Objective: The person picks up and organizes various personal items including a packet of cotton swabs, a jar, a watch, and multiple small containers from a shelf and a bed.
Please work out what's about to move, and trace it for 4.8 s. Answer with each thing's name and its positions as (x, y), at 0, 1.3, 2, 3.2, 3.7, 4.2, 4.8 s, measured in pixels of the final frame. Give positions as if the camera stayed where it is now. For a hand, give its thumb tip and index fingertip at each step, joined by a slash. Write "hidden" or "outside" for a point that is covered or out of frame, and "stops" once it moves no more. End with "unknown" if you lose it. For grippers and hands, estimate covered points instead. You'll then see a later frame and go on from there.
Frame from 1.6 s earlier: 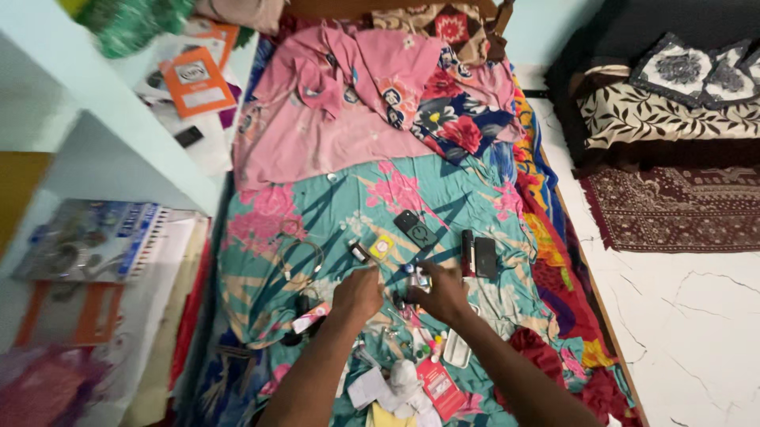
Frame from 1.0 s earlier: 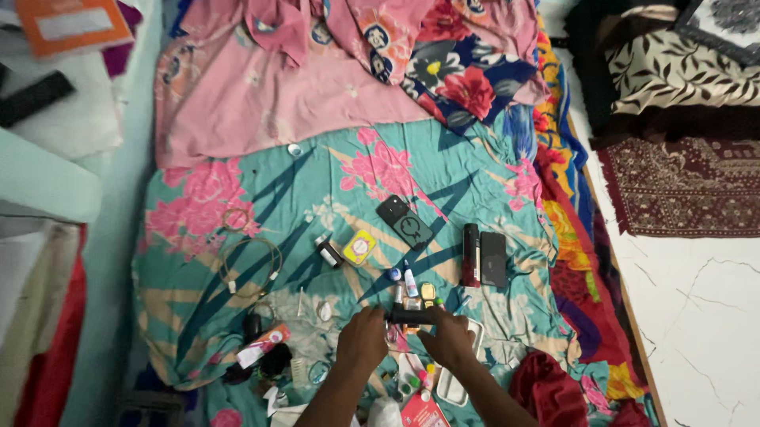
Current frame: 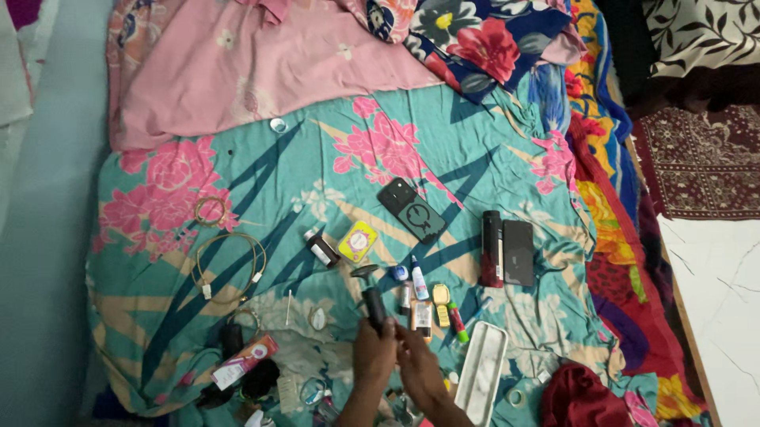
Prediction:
black hand pump: (375, 307) (341, 318) (341, 307) (351, 322) stops
orange and pink carton: (245, 361) (245, 361) (245, 361) (267, 337) (297, 336) (322, 308) outside
small white bottle with blue cap: (419, 281) (415, 271) (404, 279) (416, 301) (414, 320) (420, 331) (420, 331)
small silver and black bottle: (405, 297) (403, 284) (388, 294) (389, 304) (389, 304) hidden hidden
left hand: (392, 319)/(380, 324) (357, 364)/(328, 323) (357, 334)/(331, 320) (274, 346)/(250, 346) (276, 321)/(282, 316) (283, 309)/(273, 309) outside
right hand: (402, 350)/(401, 328) (392, 295)/(417, 271) (381, 296)/(392, 280) (402, 301)/(410, 300) (410, 332)/(420, 317) (354, 336)/(351, 319) outside

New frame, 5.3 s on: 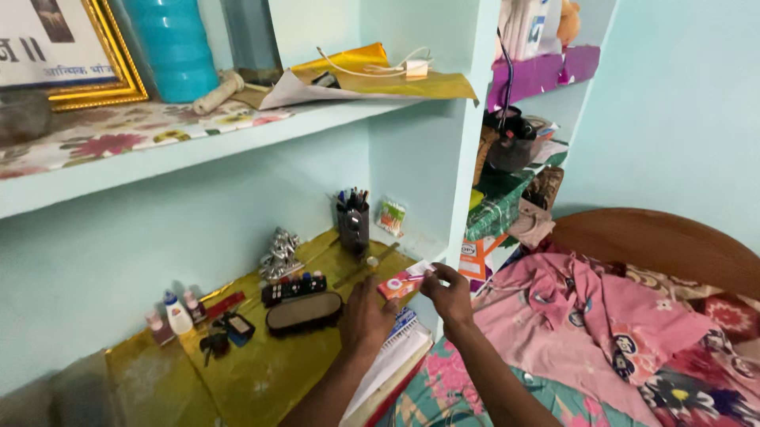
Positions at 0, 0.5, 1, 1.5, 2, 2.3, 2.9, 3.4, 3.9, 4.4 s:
orange and pink carton: (406, 281) (400, 282) (388, 274) stops
left hand: (396, 299)/(373, 276) (389, 300)/(374, 270) (485, 358)/(477, 339) outside outside outside outside outside outside outside
right hand: (427, 272)/(429, 266) (421, 293)/(434, 275) (527, 370)/(526, 366) outside outside outside outside outside outside outside

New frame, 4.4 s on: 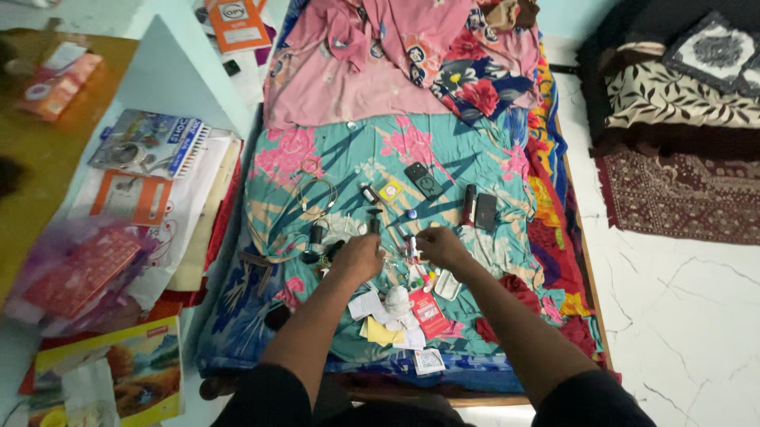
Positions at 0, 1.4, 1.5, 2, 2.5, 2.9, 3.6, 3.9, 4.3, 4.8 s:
red booklet: (429, 314) (425, 300) (430, 297) (399, 272) (374, 283) (350, 279) (356, 287) (357, 287) (360, 288) (368, 272)
white printed paper slip: (365, 305) (377, 300) (379, 299) (369, 282) hidden hidden hidden hidden hidden hidden
folded white paper: (399, 321) (399, 321) (399, 321) (399, 321) (399, 321) (399, 321) (394, 301) (391, 293) (382, 294) (383, 261)
left hand: (383, 252)/(378, 246) (372, 293)/(367, 283) (372, 292)/(369, 284) (363, 275)/(362, 274) (367, 279)/(365, 279) (343, 275)/(343, 275) (351, 282)/(348, 281) (350, 282)/(347, 281) (353, 283)/(351, 280) (362, 267)/(366, 265)
right hand: (418, 242)/(417, 243) (429, 300)/(433, 297) (432, 298)/(436, 293) (405, 270)/(411, 264) (401, 278)/(410, 275) (401, 317)/(416, 304) (400, 302)/(419, 302) (412, 300)/(417, 281) (391, 285)/(386, 277) (383, 261)/(379, 266)

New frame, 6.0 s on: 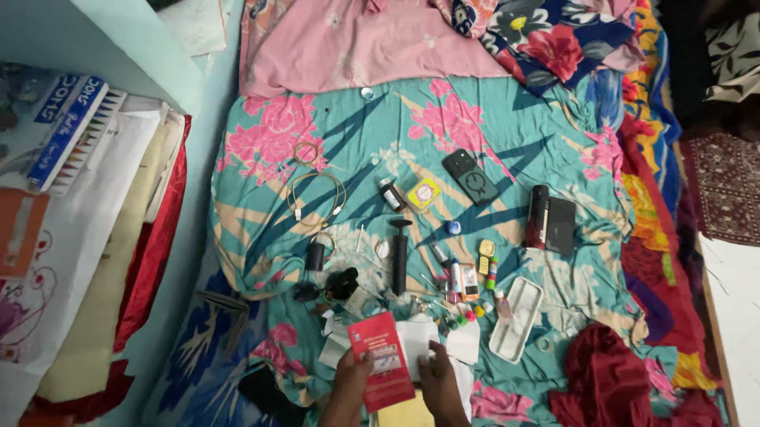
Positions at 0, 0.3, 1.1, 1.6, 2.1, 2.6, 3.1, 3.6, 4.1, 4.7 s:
red booklet: (381, 361) (383, 370) (410, 390) (401, 384) (408, 394) (408, 377) (396, 378) (364, 365) (365, 372) (409, 370)
folded yellow paper: (405, 414) (405, 414) (405, 414) (405, 414) (405, 414) (405, 414) (405, 414) (394, 418) (402, 365) (434, 344)
long white paper slip: (462, 385) (462, 385) (462, 385) (448, 412) (452, 404) (428, 350) hidden hidden hidden hidden
left hand: (371, 354)/(375, 345) (375, 359)/(371, 352) (403, 380)/(409, 373) (393, 376)/(389, 362) (399, 388)/(402, 377) (398, 367)/(400, 355) (390, 363)/(395, 357) (353, 354)/(359, 346) (356, 356)/(361, 350) (406, 351)/(410, 345)
right hand: (422, 358)/(425, 345) (414, 387)/(405, 368) (448, 383)/(449, 375) (453, 421)/(476, 396) (460, 421)/(476, 417) (437, 383)/(426, 363) (412, 359)/(404, 358) (407, 415)/(400, 380) (414, 374)/(401, 371) (425, 376)/(419, 365)

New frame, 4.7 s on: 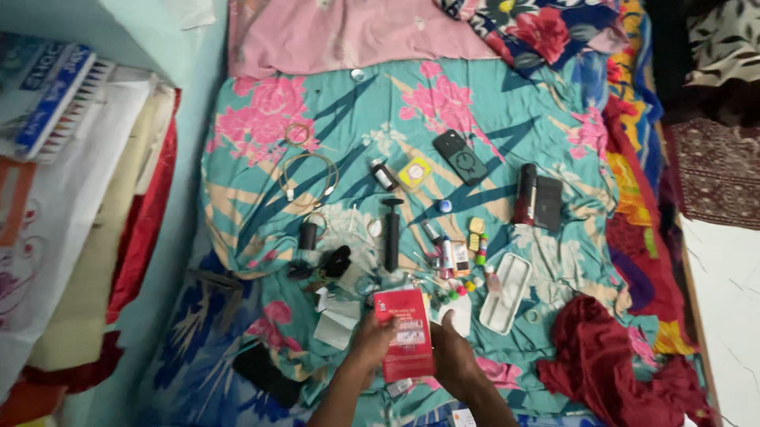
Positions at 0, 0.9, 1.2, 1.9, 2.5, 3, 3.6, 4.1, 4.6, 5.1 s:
red booklet: (403, 334) (410, 349) (375, 343) (302, 347) (335, 321) (207, 348) hidden hidden hidden hidden
left hand: (400, 317)/(403, 312) (402, 333)/(399, 322) (365, 331)/(359, 322) (291, 335)/(292, 326) (325, 302)/(330, 291) (171, 322)/(178, 301) unknown
right hand: (418, 339)/(412, 329) (461, 397)/(468, 377) (405, 334)/(416, 320) (337, 318)/(340, 315) (372, 287)/(344, 296) (211, 335)/(223, 295) unknown

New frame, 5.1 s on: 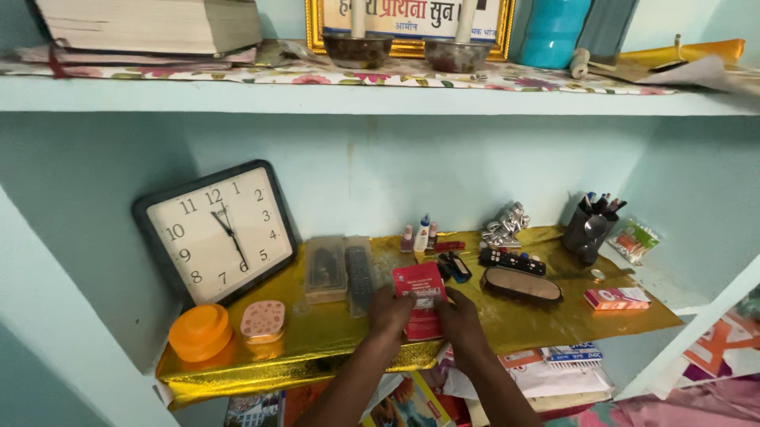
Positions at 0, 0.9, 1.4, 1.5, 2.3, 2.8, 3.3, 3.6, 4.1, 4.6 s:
red booklet: (422, 300) (447, 294) (401, 284) (396, 280) (387, 267) (383, 269) (385, 266) (384, 271) (399, 272) (399, 272)
left hand: (415, 294)/(412, 293) (433, 306)/(408, 302) (388, 282)/(378, 276) (390, 286)/(378, 276) (380, 294)/(374, 284) (379, 290)/(376, 290) (378, 288)/(374, 280) (371, 280)/(369, 257) (379, 264)/(374, 244) (473, 307)/(472, 281)
right hand: (438, 301)/(435, 292) (449, 285)/(440, 280) (415, 280)/(416, 276) (414, 280)/(419, 272) (396, 282)/(407, 264) (387, 287)/(400, 270) (392, 283)/(407, 265) (395, 274)/(410, 254) (415, 279)/(428, 260) (501, 326)/(508, 307)

